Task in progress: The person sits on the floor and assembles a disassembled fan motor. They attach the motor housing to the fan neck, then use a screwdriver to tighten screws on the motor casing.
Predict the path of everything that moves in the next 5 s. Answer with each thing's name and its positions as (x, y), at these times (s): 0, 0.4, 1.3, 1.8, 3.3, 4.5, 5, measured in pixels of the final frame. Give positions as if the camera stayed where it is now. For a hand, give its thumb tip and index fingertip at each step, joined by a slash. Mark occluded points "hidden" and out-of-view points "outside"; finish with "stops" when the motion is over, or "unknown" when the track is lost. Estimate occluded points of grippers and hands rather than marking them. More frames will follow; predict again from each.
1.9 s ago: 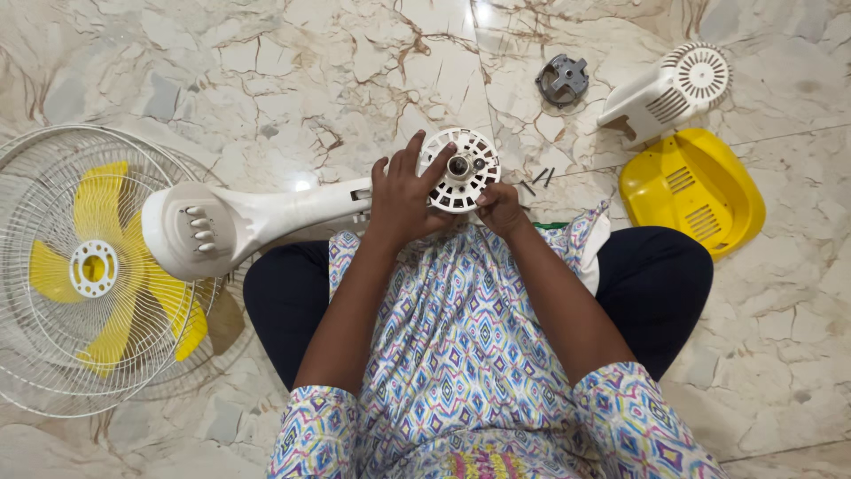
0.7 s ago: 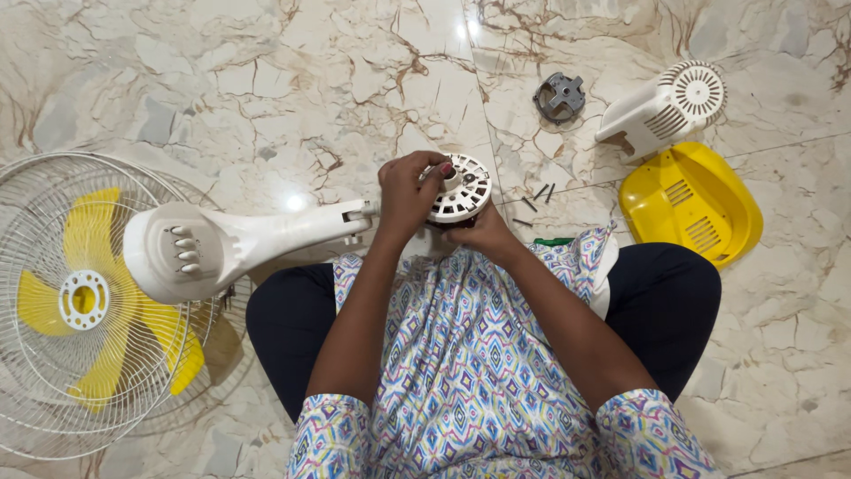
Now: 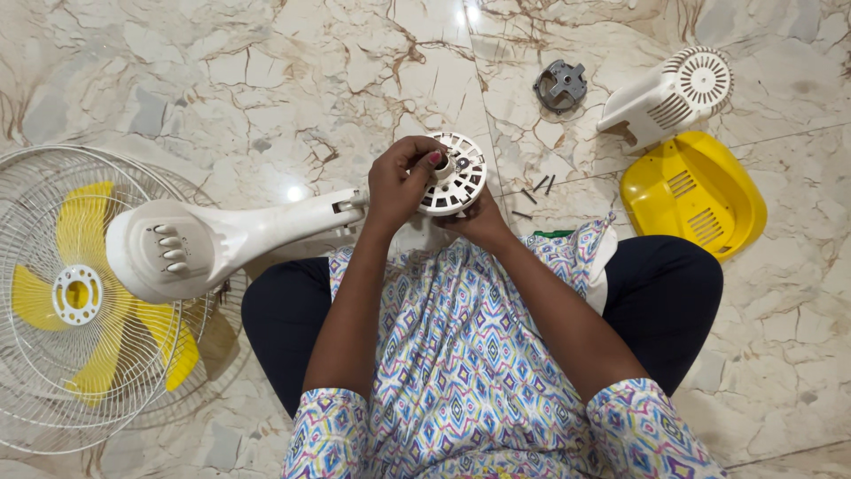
white fan stand with motor: (290, 222) (289, 221) (299, 229) (305, 232) (308, 231) (297, 199) (296, 195)
left hand: (435, 154)/(438, 149) (428, 151)/(425, 129) (452, 239)/(438, 153) (451, 223)/(447, 162) (434, 231)/(436, 234) (412, 192)/(425, 199) (417, 195)/(428, 200)
right hand: (440, 221)/(457, 178) (438, 225)/(461, 178) (464, 213)/(451, 224) (470, 227)/(456, 233) (457, 217)/(458, 160) (451, 220)/(454, 167) (442, 219)/(449, 165)

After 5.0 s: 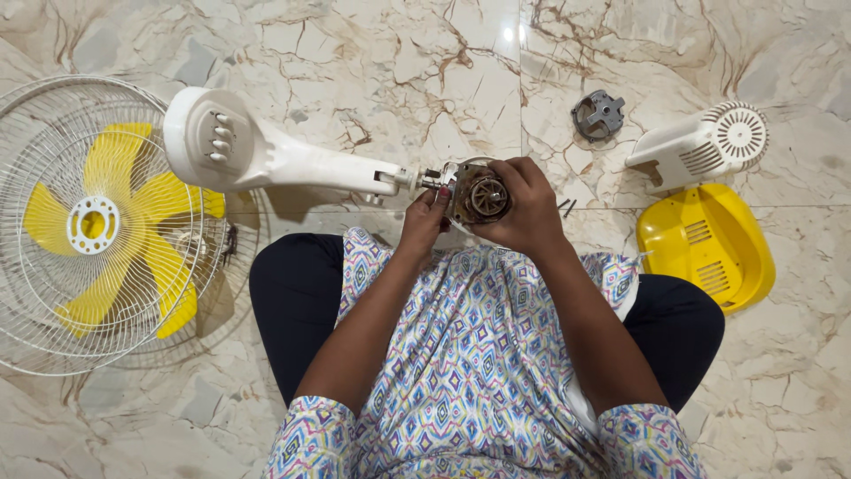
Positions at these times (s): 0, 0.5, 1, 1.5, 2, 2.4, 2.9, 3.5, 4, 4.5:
right hand: (472, 219)/(492, 166) (472, 221)/(488, 165) (468, 230)/(477, 171) (498, 246)/(509, 176) (498, 242)/(501, 189) (488, 234)/(511, 188) (495, 235)/(505, 179) (490, 231)/(502, 173) (487, 235)/(500, 170) (489, 250)/(494, 191)

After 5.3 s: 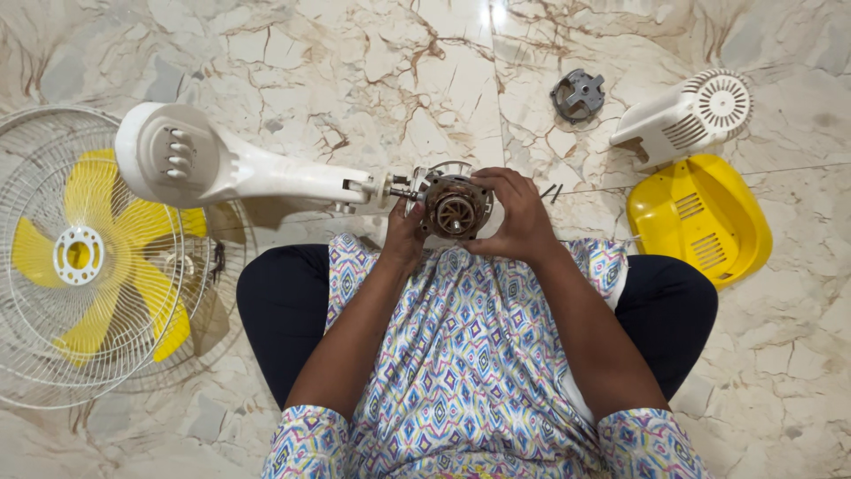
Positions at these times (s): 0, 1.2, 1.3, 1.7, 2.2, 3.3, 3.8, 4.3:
white fan stand with motor: (296, 178) (294, 174) (297, 173) (298, 174) (306, 172) stops
grey metal motor end cover: (577, 96) (577, 96) (577, 96) (573, 94) (534, 113) (469, 206) stops
left hand: (419, 204)/(421, 192) (422, 195)/(422, 188) (423, 194)/(422, 187) (426, 198)/(425, 191) (433, 190)/(433, 184) (432, 199)/(434, 190) (433, 202)/(436, 193) (421, 195)/(438, 193)
right hand: (468, 243)/(475, 182) (575, 135)/(603, 104) (584, 118)/(617, 82) (573, 119)/(592, 85) (557, 140)/(566, 102) (494, 235)/(496, 199) (489, 238)/(491, 202) (489, 235)/(489, 195)

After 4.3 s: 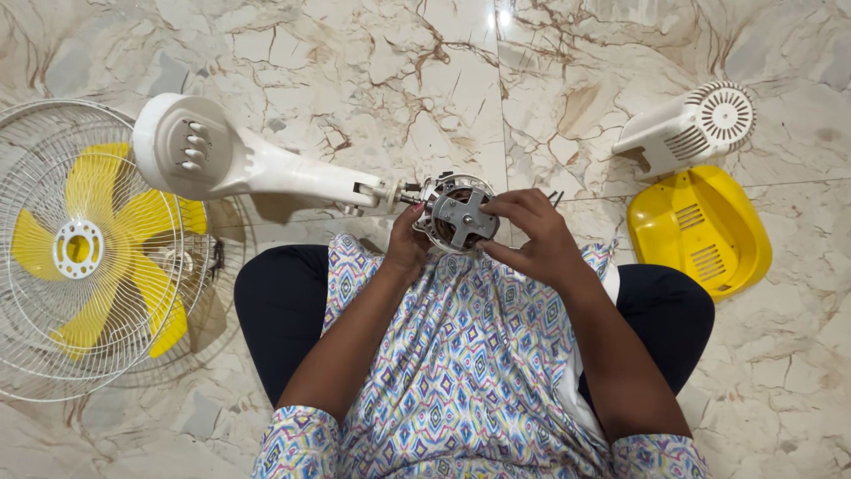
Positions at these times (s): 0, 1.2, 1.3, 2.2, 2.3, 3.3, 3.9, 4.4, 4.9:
left hand: (418, 206)/(435, 204) (422, 209)/(436, 206) (423, 210)/(436, 204) (420, 213)/(450, 206) (421, 215)/(449, 207) (421, 226)/(451, 214) (411, 223)/(445, 210) (413, 221)/(445, 210) (414, 226)/(453, 205)
right hand: (484, 248)/(484, 209) (469, 256)/(490, 175) (471, 254)/(484, 179) (468, 246)/(498, 179) (470, 246)/(500, 179) (467, 248)/(494, 178) (493, 256)/(507, 168) (466, 256)/(497, 185) (465, 258)/(498, 182)

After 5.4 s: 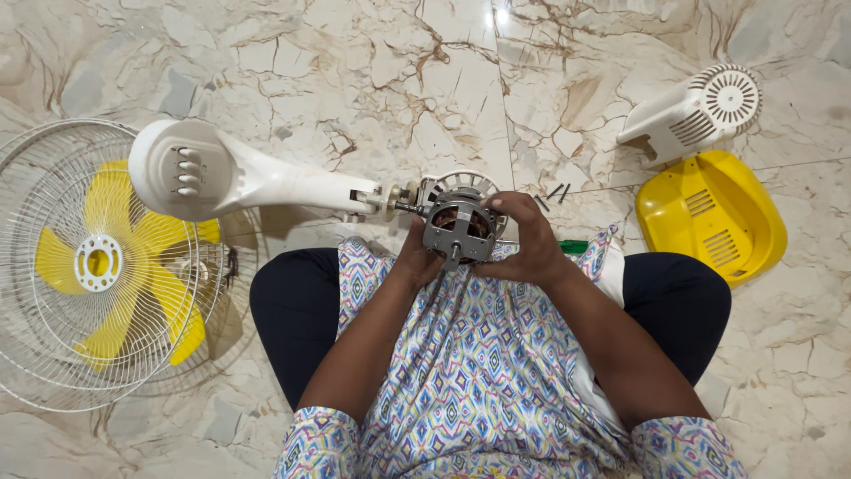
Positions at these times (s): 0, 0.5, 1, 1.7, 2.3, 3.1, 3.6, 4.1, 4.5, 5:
white fan stand with motor: (303, 188) (310, 184) (305, 183) (315, 177) (315, 182) (316, 179) (316, 179) (313, 173) stops
grey metal motor end cover: (460, 233) (465, 228) (458, 226) (463, 234) (460, 226) (467, 204) stops
small dark screw: (541, 204) (541, 204) (541, 204) (541, 204) hidden hidden (522, 182) (499, 187) (495, 192) hidden
left hand: (412, 218)/(460, 213) (422, 217)/(460, 208) (417, 210)/(449, 207) (424, 215)/(457, 214) (420, 212)/(447, 209) (431, 205)/(449, 202) stops
right hand: (474, 266)/(496, 205) (475, 258)/(507, 207) (507, 238)/(495, 169) (481, 221)/(479, 205) (491, 210)/(488, 187) (537, 197)/(537, 194) (533, 179)/(538, 171) (510, 191)/(513, 179) (508, 199)/(507, 186) (540, 208)/(544, 181)

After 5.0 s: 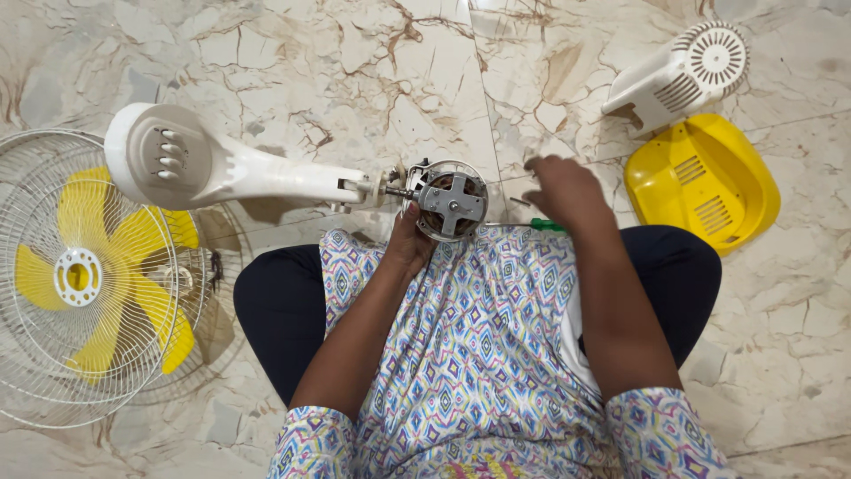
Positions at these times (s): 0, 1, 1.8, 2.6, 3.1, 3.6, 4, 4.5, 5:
white fan stand with motor: (290, 178) (289, 175) (290, 177) (282, 173) (290, 171) (290, 168) (292, 177) (294, 202) (285, 220)
grey metal motor end cover: (453, 204) (451, 200) (454, 199) (435, 189) (441, 181) (447, 163) (443, 175) (451, 190) (451, 194)
green-handled screwdriver: (532, 224) (500, 243) (488, 195) (491, 191) (515, 200) (542, 206) (565, 226) (575, 219) (531, 179)
left hand: (411, 206)/(433, 195) (404, 195)/(432, 189) (406, 193)/(434, 186) (393, 189)/(428, 179) (401, 187)/(426, 177) (397, 187)/(389, 200) (429, 122)/(407, 159) (441, 158)/(431, 165) (433, 210)/(423, 162)
right hand: (524, 198)/(526, 170) (525, 215)/(525, 212) (495, 175)/(504, 179) (473, 173)/(474, 181) (483, 167)/(479, 178) (487, 168)/(489, 169) (489, 170)/(492, 168) (489, 163)/(495, 169) (480, 163)/(492, 169)

